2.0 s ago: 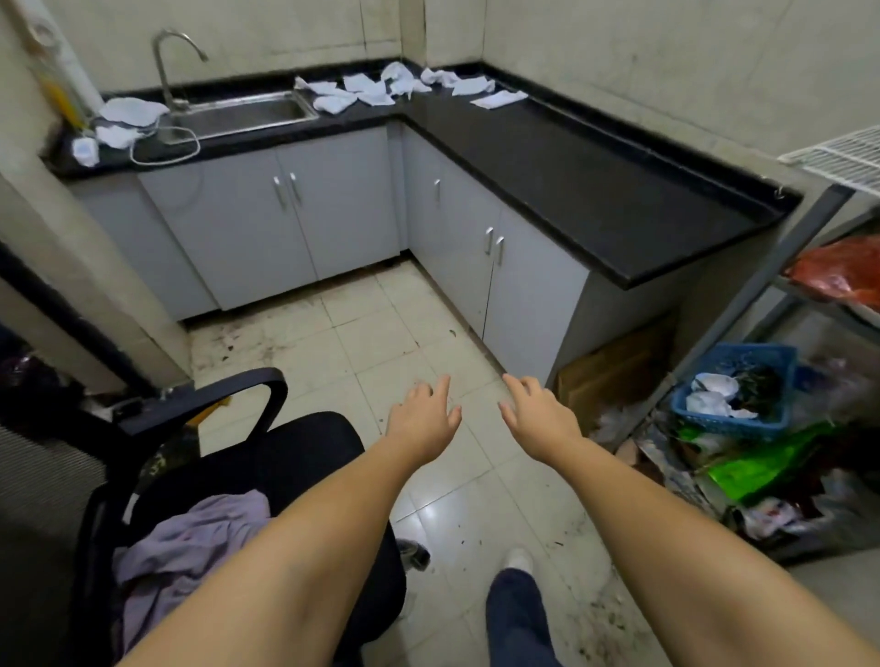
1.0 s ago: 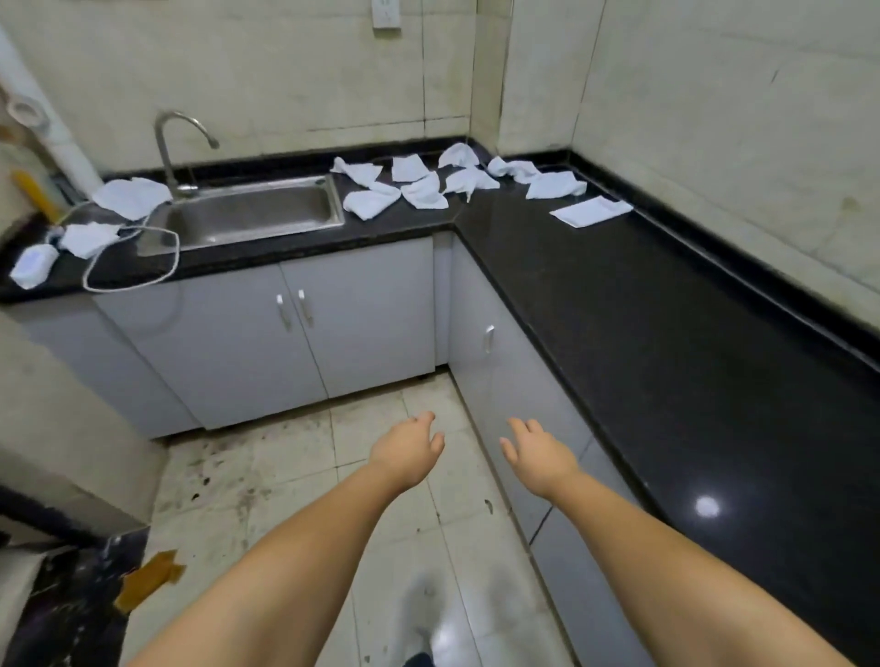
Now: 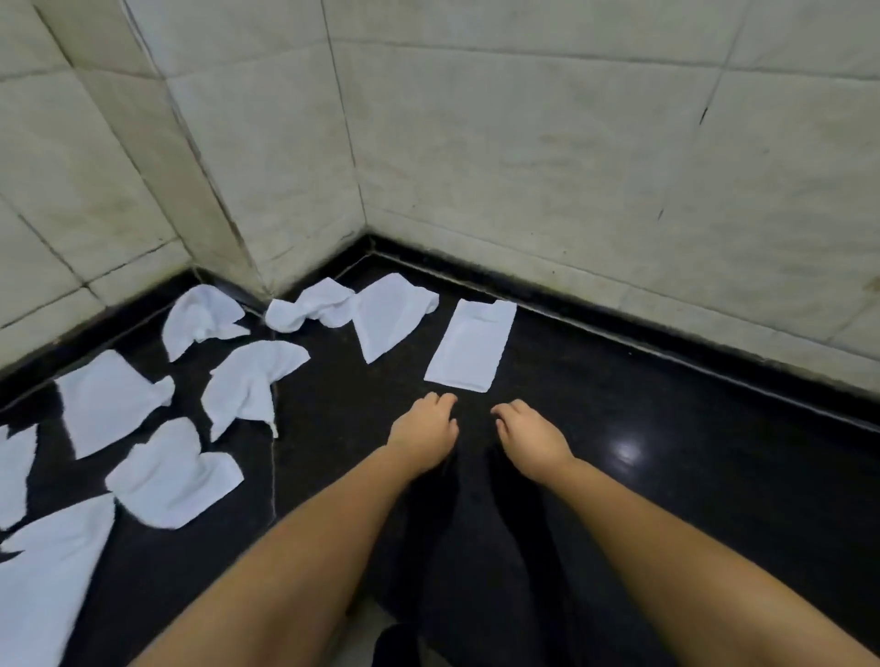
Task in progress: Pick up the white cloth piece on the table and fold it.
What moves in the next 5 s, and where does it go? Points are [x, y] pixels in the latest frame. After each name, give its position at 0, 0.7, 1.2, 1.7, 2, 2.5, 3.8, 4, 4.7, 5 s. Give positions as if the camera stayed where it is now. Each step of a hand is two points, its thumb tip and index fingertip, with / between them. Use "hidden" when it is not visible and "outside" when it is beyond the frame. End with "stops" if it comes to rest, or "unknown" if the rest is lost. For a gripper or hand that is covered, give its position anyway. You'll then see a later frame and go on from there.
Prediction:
white cloth: [472, 344] [469, 337] [486, 376] [450, 323] [457, 330] [460, 330] [460, 448] [459, 447] [454, 423] [439, 313]
left hand: [454, 416]/[453, 397] [452, 376]/[460, 366] [486, 330]/[482, 338] [456, 252]/[458, 256] [419, 258]/[423, 262] [422, 259]/[427, 274] [408, 396]/[405, 404] [406, 398]/[397, 393] [400, 398]/[398, 402] [410, 287]/[406, 290]
right hand: [497, 416]/[492, 406] [482, 371]/[482, 373] [496, 312]/[489, 315] [468, 336]/[472, 341] [495, 317]/[506, 325] [512, 341]/[504, 349] [536, 432]/[534, 438] [520, 419]/[523, 400] [425, 364]/[424, 365] [467, 273]/[457, 265]

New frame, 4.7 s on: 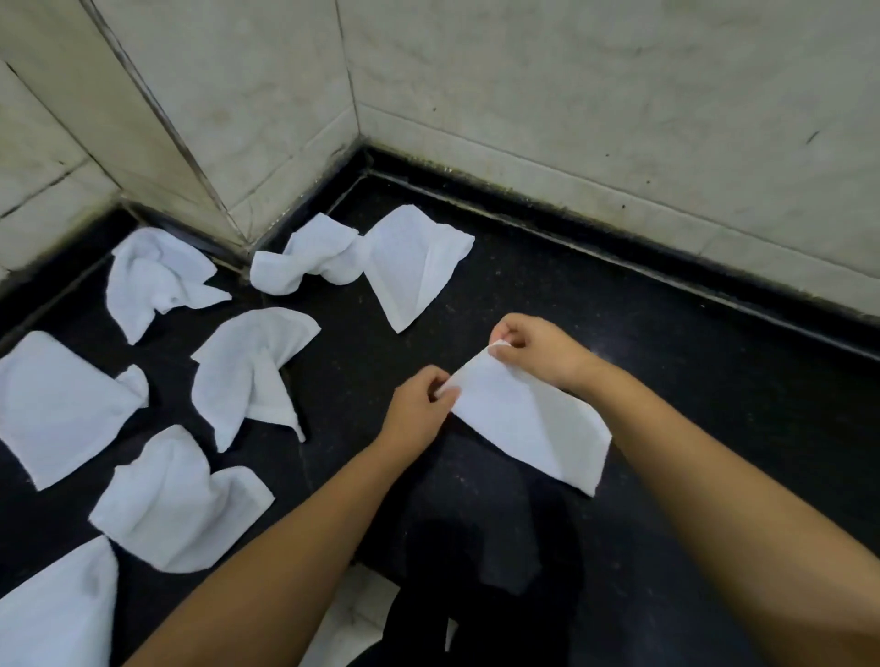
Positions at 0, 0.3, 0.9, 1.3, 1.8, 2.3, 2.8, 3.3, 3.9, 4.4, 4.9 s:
white cloth: [529, 417] [542, 298] [506, 449] [505, 424] [503, 425] [615, 454] outside hidden hidden hidden hidden
left hand: [458, 387]/[455, 392] [499, 262]/[496, 266] [465, 467]/[468, 466] [474, 383]/[473, 381] [472, 405]/[456, 394] [574, 432]/[578, 425] outside unknown
right hand: [490, 346]/[490, 348] [584, 240]/[577, 232] [538, 477]/[538, 477] [545, 392]/[541, 393] [535, 414]/[550, 413] [646, 457]/[637, 444] outside unknown

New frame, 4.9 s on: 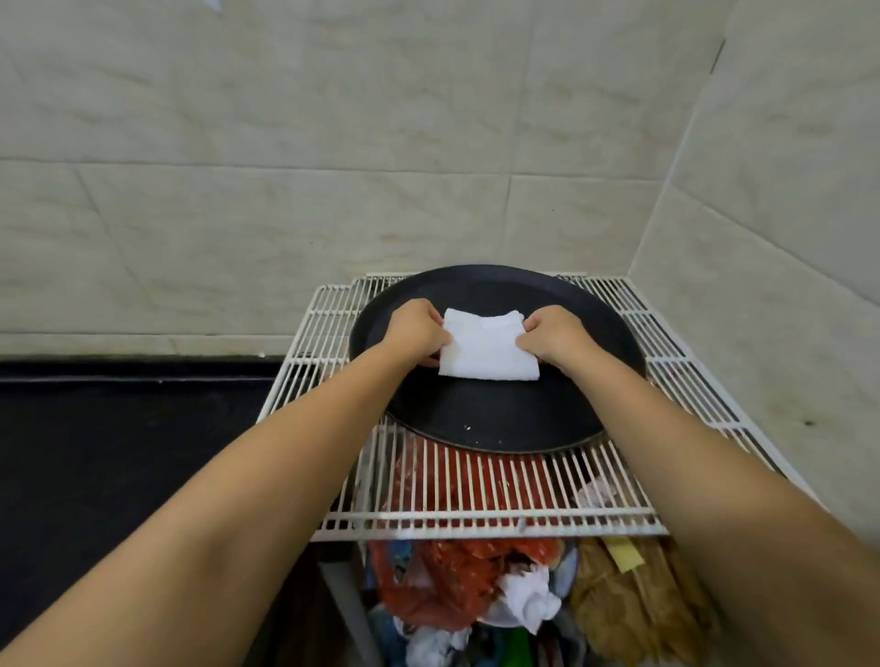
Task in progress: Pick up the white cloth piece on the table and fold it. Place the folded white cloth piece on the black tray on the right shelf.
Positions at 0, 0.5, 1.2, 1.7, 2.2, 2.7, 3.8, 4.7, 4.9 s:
left hand: [441, 335]/[443, 328] [265, 329]/[272, 332] outside outside outside outside outside outside outside
right hand: [529, 340]/[534, 348] [345, 305]/[361, 275] outside outside outside outside outside outside outside

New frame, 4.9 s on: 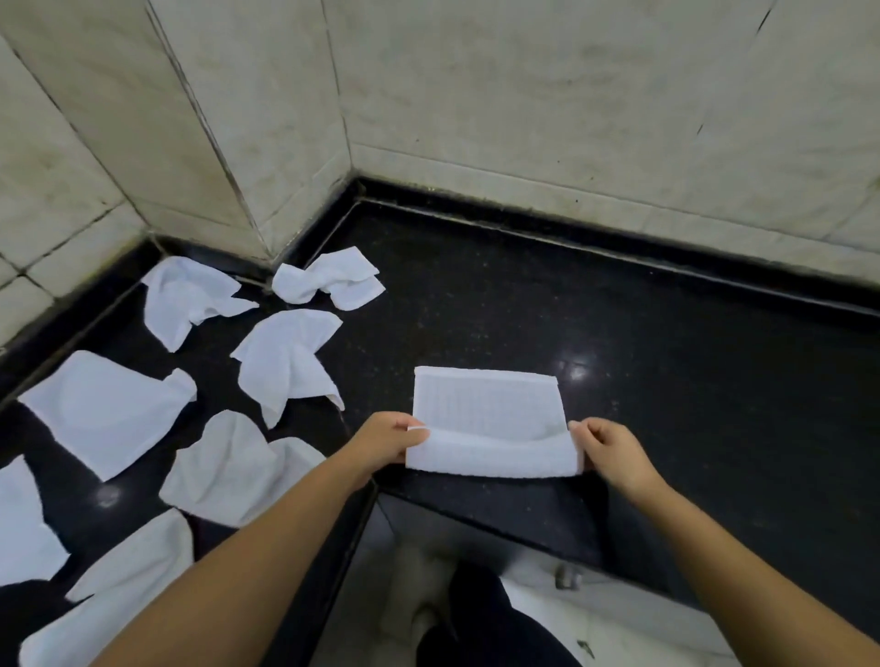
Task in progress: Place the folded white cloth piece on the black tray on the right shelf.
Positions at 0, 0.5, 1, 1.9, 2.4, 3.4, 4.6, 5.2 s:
white cloth: [491, 424] [493, 405] [489, 401] [458, 289] [466, 376] [462, 367] outside outside
left hand: [427, 432]/[429, 439] [429, 361]/[428, 368] [414, 403]/[392, 395] [441, 321]/[437, 322] [431, 370]/[435, 374] [434, 365]/[431, 367] outside outside
right hand: [570, 425]/[584, 454] [562, 363]/[562, 381] [424, 367]/[421, 352] [494, 302]/[494, 295] [490, 362]/[491, 368] [484, 362]/[488, 362] outside unknown

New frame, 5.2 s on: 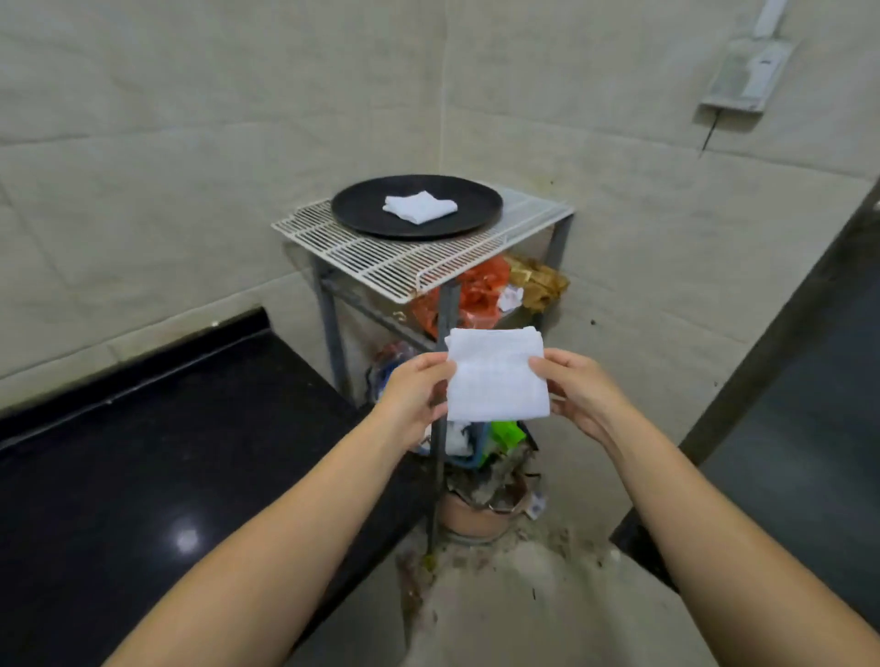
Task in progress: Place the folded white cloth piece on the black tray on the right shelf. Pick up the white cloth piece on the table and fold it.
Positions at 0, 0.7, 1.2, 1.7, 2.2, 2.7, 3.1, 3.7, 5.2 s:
white cloth: [496, 374] [434, 174] [433, 195] [441, 191] hidden hidden hidden hidden hidden
left hand: [456, 367]/[457, 357] [399, 185]/[402, 183] [393, 208]/[394, 210] [222, 301]/[215, 305] outside unknown
right hand: [530, 360]/[518, 356] [437, 179]/[431, 177] [431, 197]/[430, 200] [273, 251]/[259, 247] outside unknown

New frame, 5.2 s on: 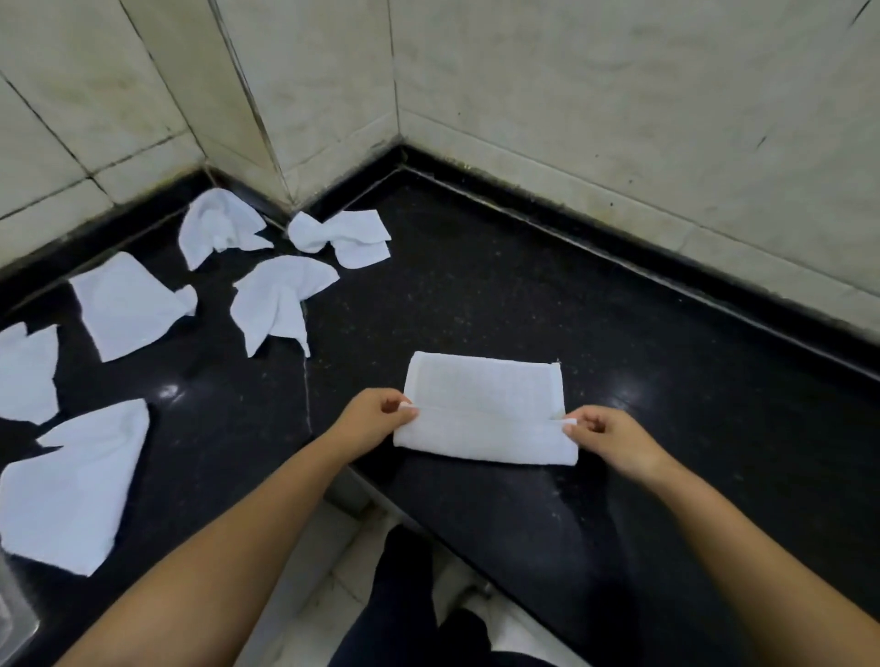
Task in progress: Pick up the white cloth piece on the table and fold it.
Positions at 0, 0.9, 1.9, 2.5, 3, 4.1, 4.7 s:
white cloth: [485, 408] [480, 388] [452, 332] [464, 358] [466, 358] [624, 478] outside
left hand: [414, 409]/[413, 420] [417, 390]/[394, 374] [421, 367]/[425, 364] [439, 325]/[436, 329] [442, 333]/[421, 332] [575, 441]/[575, 434] outside
right hand: [562, 430]/[560, 438] [423, 351]/[423, 334] [486, 360]/[487, 354] [497, 336]/[499, 340] [499, 345]/[518, 354] [663, 483]/[657, 463] outside

